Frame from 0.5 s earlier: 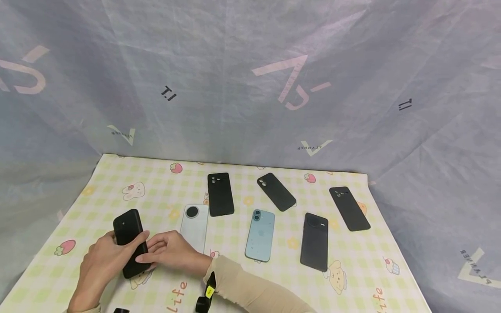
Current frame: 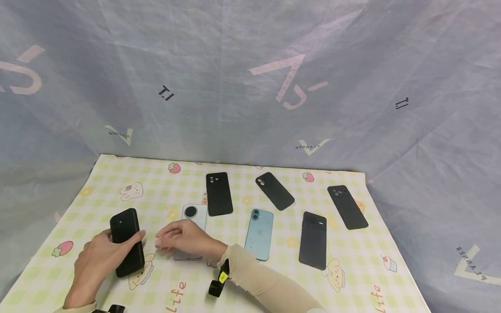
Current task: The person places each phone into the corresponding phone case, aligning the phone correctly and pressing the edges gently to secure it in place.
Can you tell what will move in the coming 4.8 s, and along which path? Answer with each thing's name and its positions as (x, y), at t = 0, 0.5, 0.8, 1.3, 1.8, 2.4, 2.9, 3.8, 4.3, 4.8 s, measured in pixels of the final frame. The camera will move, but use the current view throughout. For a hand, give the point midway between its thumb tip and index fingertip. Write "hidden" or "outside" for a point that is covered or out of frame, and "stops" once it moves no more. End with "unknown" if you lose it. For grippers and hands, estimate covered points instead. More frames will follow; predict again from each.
phone in black case: (128, 242) (119, 242) (116, 240) (116, 235) (117, 233) (117, 232) (118, 233) (117, 233) (116, 233) (113, 234)
left hand: (128, 235) (121, 234) (119, 234) (118, 228) (115, 229) (116, 228) (117, 229) (114, 228) (115, 230) (125, 228)
right hand: (156, 241) (197, 208) (215, 193) (223, 187) (219, 192) (222, 187) (220, 189) (225, 188) (230, 187) (231, 191)

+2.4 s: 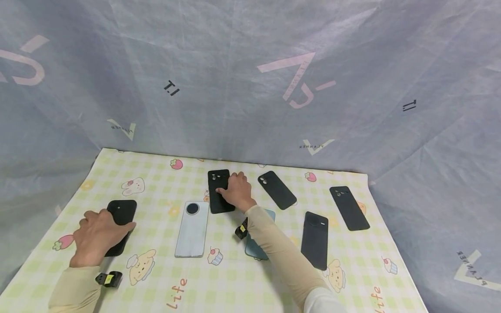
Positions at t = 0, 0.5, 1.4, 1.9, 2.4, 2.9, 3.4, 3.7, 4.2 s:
black phone case: (222, 191) (221, 191) (220, 190) (225, 190) (226, 193) (227, 199) (229, 205) (229, 207) (228, 212)
left hand: (118, 223) (118, 225) (116, 223) (117, 225) (127, 224) (163, 223) (184, 213) (187, 210) (191, 214)
right hand: (224, 185) (222, 187) (227, 186) (232, 185) (234, 189) (235, 193) (235, 199) (235, 201) (235, 206)

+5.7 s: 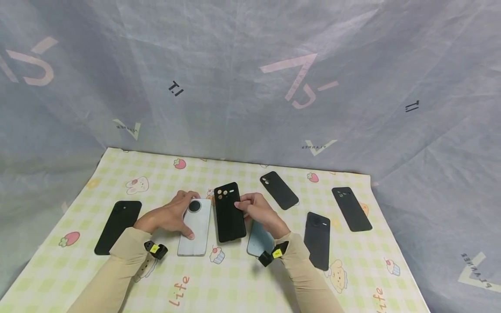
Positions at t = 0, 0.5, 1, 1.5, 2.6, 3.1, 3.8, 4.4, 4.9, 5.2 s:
black phone case: (229, 212) (231, 212) (231, 211) (231, 210) (223, 213) (214, 219) (211, 221) (209, 223) stops
white phone with round camera: (194, 227) (194, 226) (192, 227) (192, 229) (200, 227) (206, 225) stops
left hand: (198, 217) (196, 216) (189, 217) (187, 219) (184, 204) (190, 201) (190, 200) (197, 203) stops
right hand: (235, 206) (235, 206) (236, 205) (236, 205) (229, 207) (221, 211) (220, 213) (218, 214) (216, 216) (213, 220)

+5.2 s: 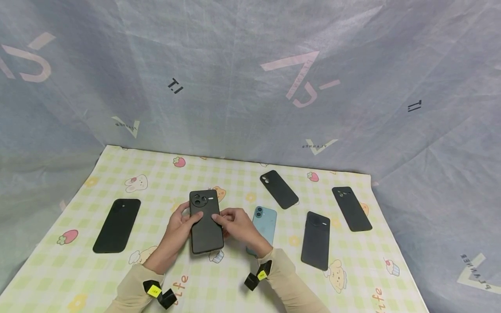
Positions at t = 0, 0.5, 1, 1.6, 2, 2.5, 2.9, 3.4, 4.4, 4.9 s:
black phone case: (206, 221) (202, 219) (196, 213) (193, 212) (199, 216) (198, 227) (199, 222) stops
white phone with round camera: (206, 223) (202, 219) (196, 214) (193, 213) (199, 217) (198, 227) (199, 222) stops
left hand: (198, 206) (192, 204) (183, 203) (179, 205) (176, 206) (178, 210) (178, 209) (177, 211) (178, 210) (177, 207)
right hand: (212, 219) (208, 226) (207, 224) (212, 214) (218, 212) (218, 220) (219, 211) (219, 211) (219, 210) (220, 214)

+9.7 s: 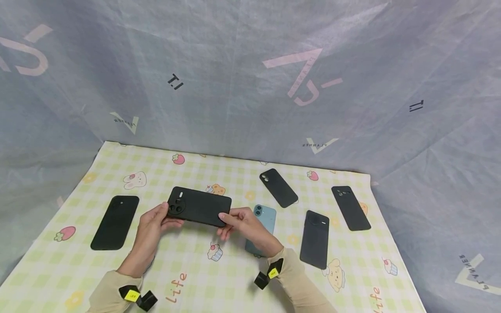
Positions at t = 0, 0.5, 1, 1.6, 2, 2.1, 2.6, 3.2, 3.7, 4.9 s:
left hand: (172, 205) (172, 205) (173, 202) (172, 205) (172, 205) (172, 204) (173, 202) (175, 202) (176, 201) (190, 209)
right hand: (219, 224) (220, 220) (219, 221) (215, 220) (214, 220) (215, 221) (216, 221) (220, 228) (217, 228) (209, 225)

